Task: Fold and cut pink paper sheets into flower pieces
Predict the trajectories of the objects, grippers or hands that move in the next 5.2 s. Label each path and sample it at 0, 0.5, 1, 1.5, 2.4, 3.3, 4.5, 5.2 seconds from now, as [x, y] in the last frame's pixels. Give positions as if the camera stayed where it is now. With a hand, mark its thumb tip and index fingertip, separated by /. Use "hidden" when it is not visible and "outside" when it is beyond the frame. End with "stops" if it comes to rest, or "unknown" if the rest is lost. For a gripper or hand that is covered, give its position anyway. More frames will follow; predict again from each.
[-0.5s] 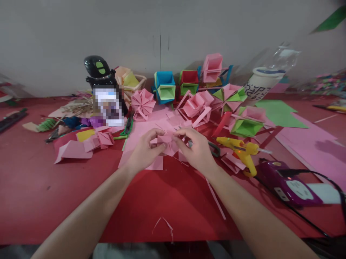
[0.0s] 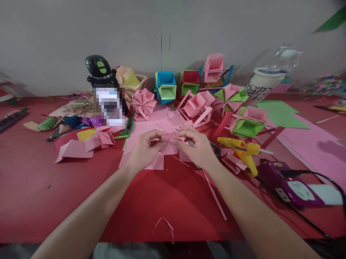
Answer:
left hand: [167, 142]/[167, 140] [170, 140]/[168, 145] [164, 140]/[168, 135] [167, 138]/[169, 135] [161, 140]/[169, 138] [164, 139]/[161, 137] stops

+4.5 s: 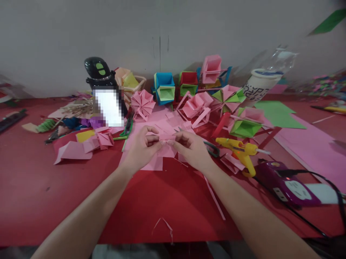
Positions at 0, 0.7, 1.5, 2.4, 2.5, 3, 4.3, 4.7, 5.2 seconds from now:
small creased pink origami paper: [167, 143] [166, 145] [167, 146] [168, 154] [169, 153] [169, 153] [167, 154] [167, 155] [167, 158]
left hand: [167, 142]/[158, 135] [164, 143]/[158, 136] [165, 144]/[164, 136] [161, 145]/[164, 147] [162, 145]/[167, 145] [160, 146]/[171, 145] [163, 144]/[166, 139] [163, 147]/[167, 145] [159, 151]/[166, 154]
right hand: [166, 141]/[173, 144] [170, 139]/[170, 139] [172, 137]/[173, 144] [174, 145]/[170, 144] [174, 144]/[170, 144] [172, 143]/[170, 143] [171, 144]/[170, 147] [172, 145]/[171, 149] [170, 152]/[167, 155]

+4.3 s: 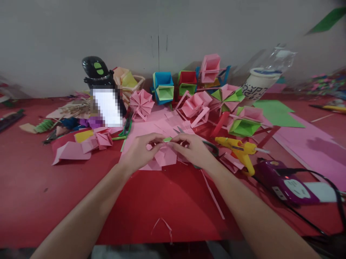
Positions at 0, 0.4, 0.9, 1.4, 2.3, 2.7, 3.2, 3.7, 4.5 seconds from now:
left hand: [162, 144]/[165, 139] [162, 147]/[167, 145] [158, 151]/[165, 153] [151, 159]/[158, 163] [161, 152]/[162, 148] [162, 153]/[162, 152] [156, 155]/[162, 158] [158, 153]/[165, 156] [156, 154]/[162, 155]
right hand: [170, 143]/[169, 147] [171, 145]/[170, 148] [169, 152]/[166, 155] [172, 158]/[170, 160] [170, 154]/[169, 151] [168, 153]/[167, 151] [168, 155]/[166, 157] [173, 154]/[166, 157] [175, 156]/[168, 155]

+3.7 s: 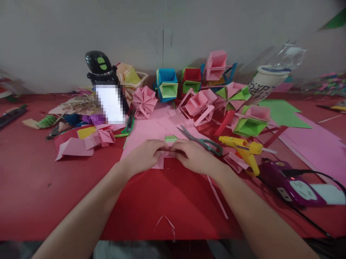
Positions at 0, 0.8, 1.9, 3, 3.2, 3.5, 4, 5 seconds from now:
small creased pink origami paper: [169, 150] [168, 150] [165, 151] [168, 150] [168, 150] [168, 150] [170, 144] [192, 138]
left hand: [161, 151]/[168, 155] [159, 152]/[165, 153] [125, 129]/[120, 109] [165, 154]/[167, 157] [165, 153]/[167, 156] [163, 152]/[164, 159] [166, 145]/[162, 150] [185, 144]/[182, 146]
right hand: [176, 153]/[169, 156] [178, 155]/[171, 154] [183, 159]/[173, 163] [172, 155]/[169, 157] [173, 154]/[168, 156] [173, 153]/[170, 157] [172, 143]/[172, 147] [198, 145]/[205, 154]

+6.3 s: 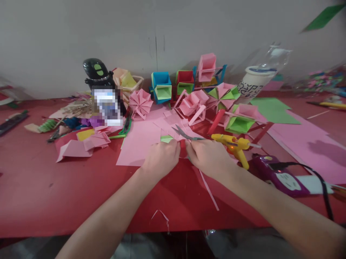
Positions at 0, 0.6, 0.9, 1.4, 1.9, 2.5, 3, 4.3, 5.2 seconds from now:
small creased pink origami paper: [183, 147] [183, 146] [182, 145] [182, 144] [183, 140] [182, 141] [184, 140] [184, 136] [187, 141]
left hand: [175, 145]/[173, 152] [178, 147]/[175, 156] [176, 148]/[174, 158] [179, 147]/[174, 154] [175, 146]/[174, 155] [174, 146]/[171, 158] [181, 149]/[172, 159] [189, 145]/[184, 127] [186, 136]/[188, 142]
right hand: [189, 143]/[195, 155] [188, 144]/[196, 158] [186, 146]/[195, 158] [189, 144]/[193, 154] [187, 145]/[195, 155] [190, 147]/[196, 156] [187, 145]/[197, 154] [187, 143]/[182, 144] [190, 143]/[185, 149]

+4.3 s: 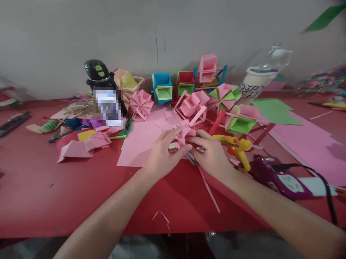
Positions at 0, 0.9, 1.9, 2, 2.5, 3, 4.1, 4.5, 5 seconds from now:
small creased pink origami paper: [185, 137] [188, 142] [187, 140] [184, 139] [176, 133] [168, 129] [173, 133] [172, 135] [166, 136]
left hand: [190, 146]/[184, 127] [186, 137]/[189, 143] [185, 136]/[184, 137] [183, 134]/[182, 137] [175, 129]/[173, 133] [165, 124]/[165, 130] [173, 128]/[172, 134] [171, 131]/[175, 131] [166, 136]/[171, 131]
right hand: [188, 144]/[183, 145] [191, 144]/[186, 150] [188, 143]/[182, 144] [188, 144]/[182, 142] [179, 136]/[177, 139] [171, 129]/[169, 132] [178, 130]/[183, 131] [179, 131]/[173, 129] [176, 133]/[167, 129]

